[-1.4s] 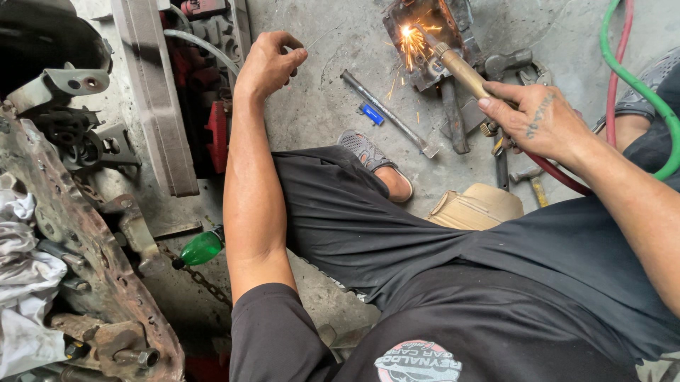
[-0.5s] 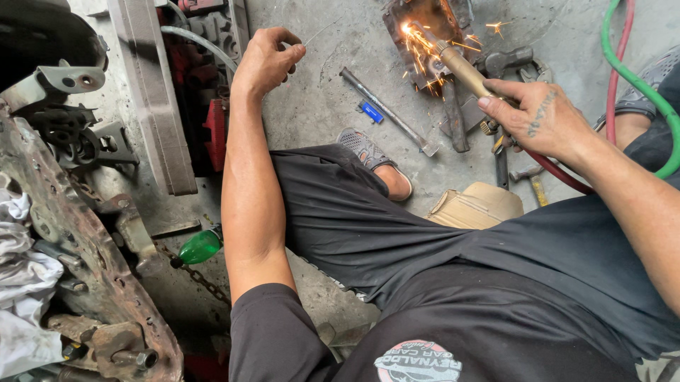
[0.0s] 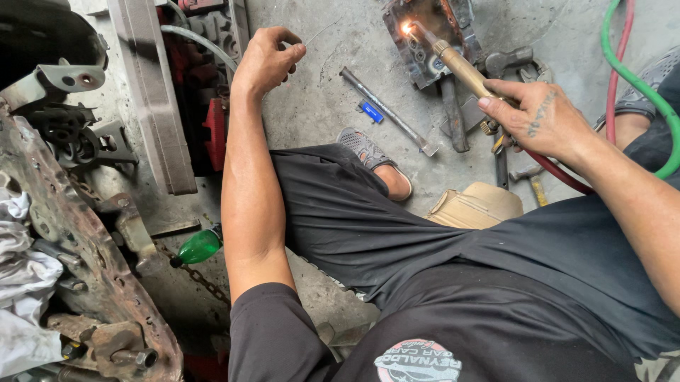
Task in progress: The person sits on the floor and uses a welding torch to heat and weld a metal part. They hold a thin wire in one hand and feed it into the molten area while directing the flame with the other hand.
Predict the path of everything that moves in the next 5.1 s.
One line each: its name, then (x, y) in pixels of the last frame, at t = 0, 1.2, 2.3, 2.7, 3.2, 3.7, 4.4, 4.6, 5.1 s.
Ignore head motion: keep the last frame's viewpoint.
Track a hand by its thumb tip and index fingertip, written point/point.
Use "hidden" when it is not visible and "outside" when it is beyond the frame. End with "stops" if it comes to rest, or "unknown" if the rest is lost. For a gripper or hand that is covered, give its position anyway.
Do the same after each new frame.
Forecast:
coil of thin filler wire: (301, 45) (302, 47) (302, 49) (308, 59) (273, 98) stops
left hand: (301, 48)/(297, 43) (303, 48)/(299, 48) (307, 54)/(301, 48) (302, 62)/(306, 54) (303, 72)/(308, 45) (295, 65)/(303, 46) stops
right hand: (481, 104)/(488, 85) (483, 124)/(486, 85) stops

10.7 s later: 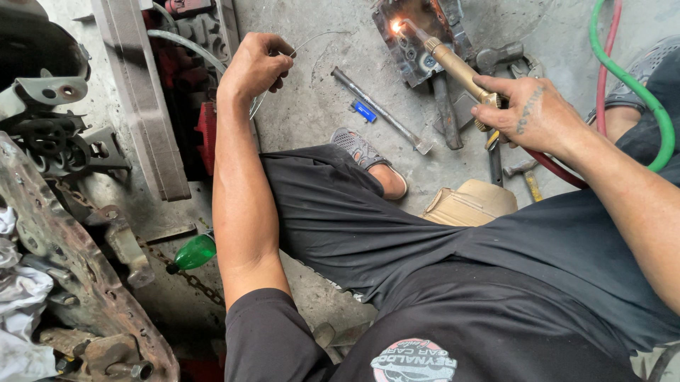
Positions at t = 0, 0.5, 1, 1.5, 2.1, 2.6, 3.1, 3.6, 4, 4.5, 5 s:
coil of thin filler wire: (259, 99) (263, 99) (304, 143) (383, 117) (399, 137) (408, 173) (408, 167) (414, 155) (419, 144) (422, 134) (421, 128)
left hand: (287, 60)/(292, 54) (285, 59)/(291, 56) (375, 115)/(370, 101) (381, 139)/(390, 108) (391, 144)/(401, 123) (418, 162)/(425, 141) (421, 161)/(429, 133) (422, 149)/(425, 138) (421, 145)/(425, 125) (422, 139)/(426, 128) (418, 134)/(424, 123)

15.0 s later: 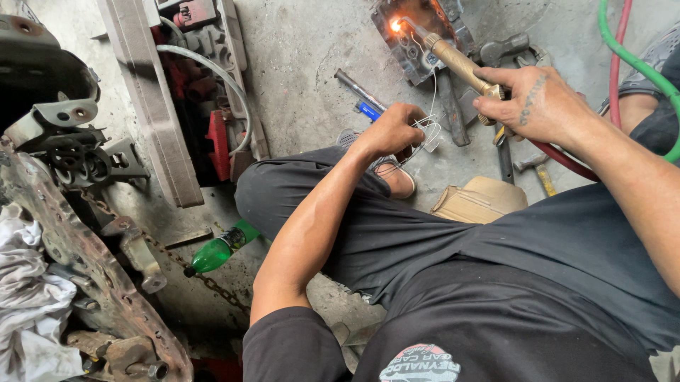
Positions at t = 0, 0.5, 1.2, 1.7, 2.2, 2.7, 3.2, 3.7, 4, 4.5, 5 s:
coil of thin filler wire: (428, 129) (427, 129) (428, 128) (428, 128) (428, 128) (427, 133) (425, 131) (425, 137) (403, 145) (380, 146) (370, 127)
left hand: (420, 137)/(429, 130) (420, 137)/(428, 129) (420, 136)/(426, 129) (421, 135)/(426, 129) (421, 135)/(429, 123) (424, 141)/(432, 113) (433, 150)/(430, 106) (418, 157)/(425, 121) (398, 172)/(398, 124) (366, 167)/(375, 132) (363, 148)/(366, 126)

